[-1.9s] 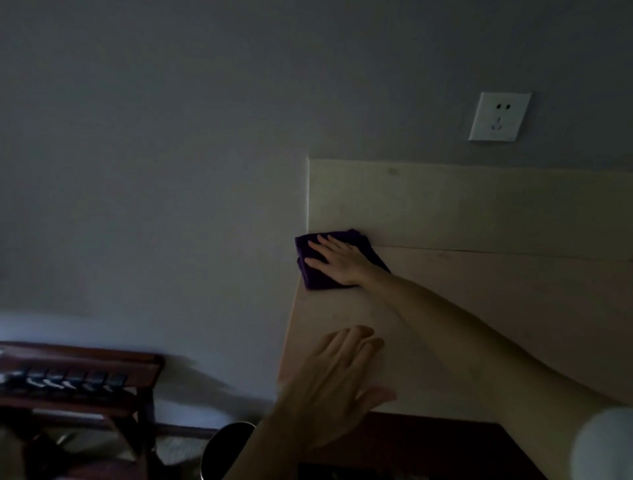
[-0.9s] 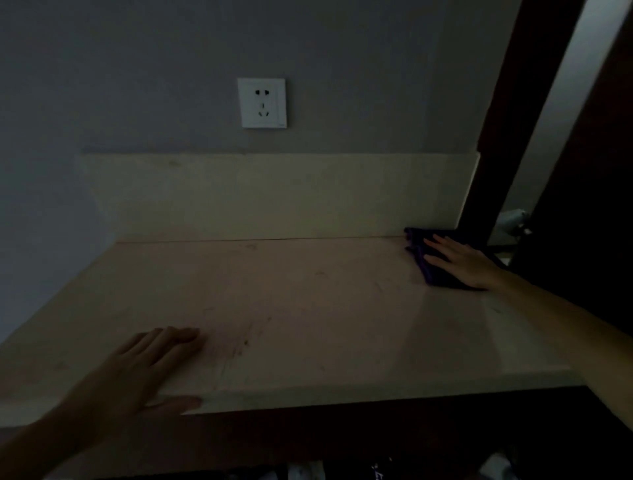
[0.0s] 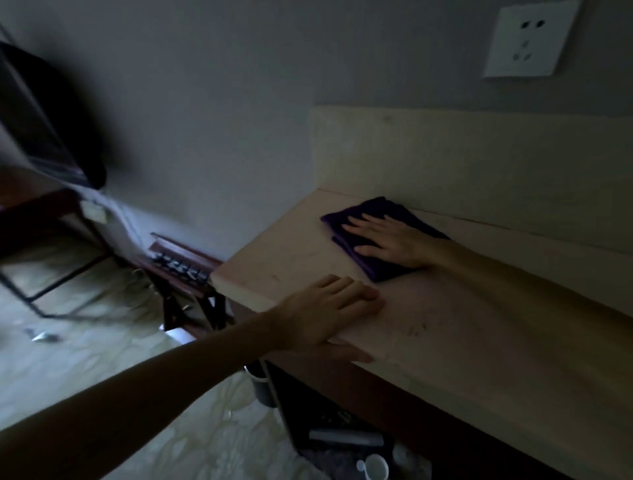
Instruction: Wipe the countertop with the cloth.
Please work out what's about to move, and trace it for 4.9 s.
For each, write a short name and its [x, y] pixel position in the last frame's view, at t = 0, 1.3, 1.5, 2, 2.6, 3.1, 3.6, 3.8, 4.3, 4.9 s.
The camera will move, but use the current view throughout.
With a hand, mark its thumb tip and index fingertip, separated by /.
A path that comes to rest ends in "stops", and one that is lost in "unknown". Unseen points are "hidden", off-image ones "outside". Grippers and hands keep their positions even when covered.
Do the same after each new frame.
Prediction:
purple cloth: [384, 238] outside outside outside [332, 275] [296, 275] outside outside outside outside
left hand: [369, 353]/[379, 298] [366, 352]/[377, 302] [365, 352]/[376, 303] [362, 356]/[377, 306] [228, 247]/[247, 243] [238, 259]/[247, 256] [512, 417]/[514, 360] outside outside outside
right hand: [357, 248]/[346, 225] [624, 335]/[615, 291] outside outside [290, 269]/[314, 243] [261, 279]/[281, 245] outside outside outside outside

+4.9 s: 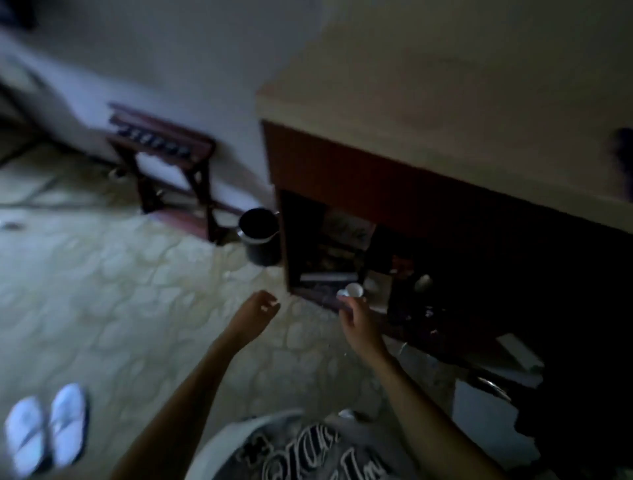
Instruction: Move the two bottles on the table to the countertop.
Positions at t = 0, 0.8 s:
left hand: [279, 305]/[272, 306] outside
right hand: [342, 313]/[339, 301] [169, 340]/[175, 345]

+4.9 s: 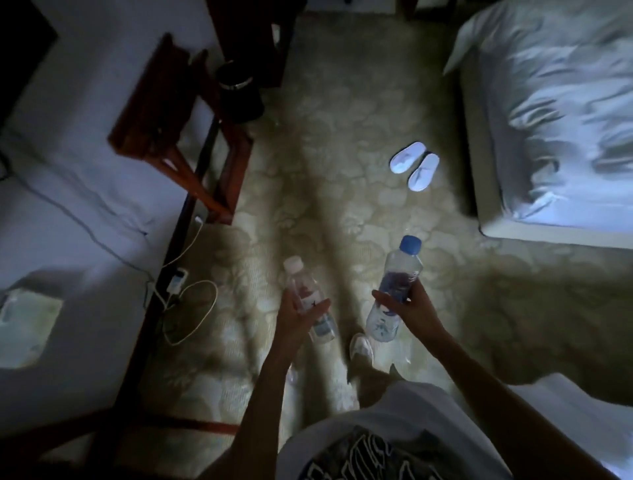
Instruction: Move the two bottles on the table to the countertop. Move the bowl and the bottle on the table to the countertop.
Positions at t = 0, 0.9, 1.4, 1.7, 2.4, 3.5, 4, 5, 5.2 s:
blue-capped plastic bottle: [395, 289] [397, 7] outside outside outside outside outside hidden hidden
small white-capped bottle: [310, 300] [334, 25] outside outside outside outside outside outside hidden
left hand: [329, 305]/[311, 291] [344, 31]/[333, 31] outside outside outside outside outside outside outside
right hand: [374, 296]/[386, 282] [381, 13]/[395, 21] outside outside outside outside outside outside outside

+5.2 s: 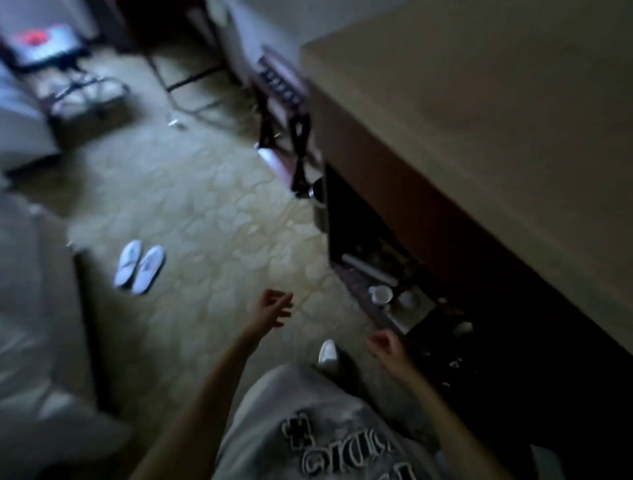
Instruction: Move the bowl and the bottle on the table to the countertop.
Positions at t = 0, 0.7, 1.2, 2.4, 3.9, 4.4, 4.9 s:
left hand: [291, 295]/[287, 299] [167, 324]/[168, 331] [130, 203]/[131, 207] [65, 78]/[66, 80] outside unknown
right hand: [369, 348]/[372, 345] [278, 251]/[282, 254] [240, 181]/[243, 186] [143, 62]/[142, 61] outside outside outside

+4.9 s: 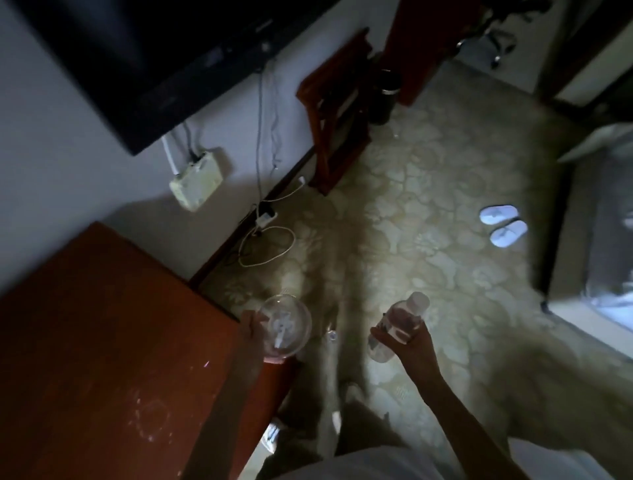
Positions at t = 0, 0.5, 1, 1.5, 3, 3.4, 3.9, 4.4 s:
small white-capped bottle: [398, 327] [523, 247] [571, 155] [590, 52] outside outside outside outside
clear glass bowl: [282, 326] [420, 256] [473, 172] [511, 81] outside outside outside outside
left hand: [268, 310]/[269, 315] [403, 244]/[414, 248] [459, 164]/[469, 166] [508, 67]/[507, 74] outside outside outside outside
right hand: [373, 333]/[389, 317] [481, 261]/[486, 259] [525, 182]/[528, 187] [551, 83]/[561, 88] outside outside outside outside

